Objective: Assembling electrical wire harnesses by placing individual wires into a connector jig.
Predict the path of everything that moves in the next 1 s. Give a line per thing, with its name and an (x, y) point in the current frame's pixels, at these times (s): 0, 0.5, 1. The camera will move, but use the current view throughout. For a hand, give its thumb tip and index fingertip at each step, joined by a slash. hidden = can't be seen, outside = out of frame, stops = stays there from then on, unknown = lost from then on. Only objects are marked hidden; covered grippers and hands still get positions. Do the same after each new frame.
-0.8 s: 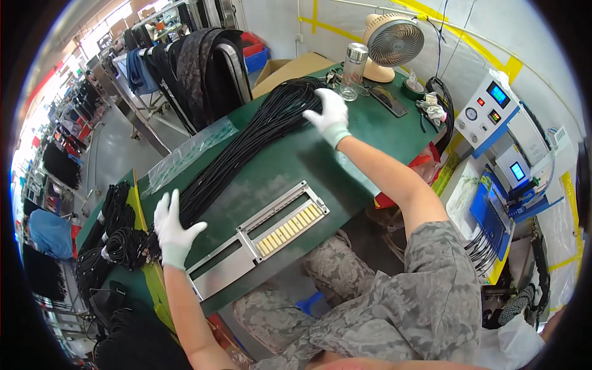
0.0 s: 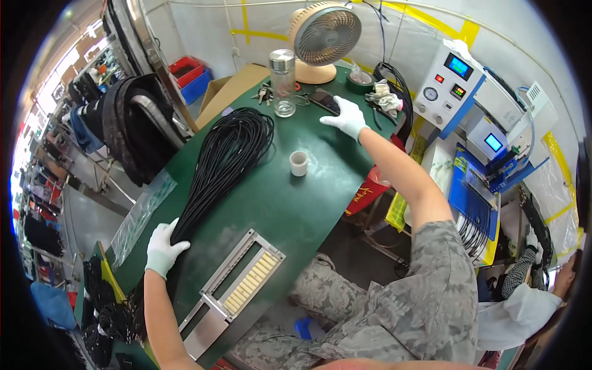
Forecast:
black smartphone: (328, 102) (337, 117) (238, 194)
left hand: (186, 248)/(176, 220) (190, 252)/(175, 221) (238, 210)/(251, 188)
right hand: (319, 123)/(334, 98) (335, 127)/(348, 98) (259, 211)/(272, 153)

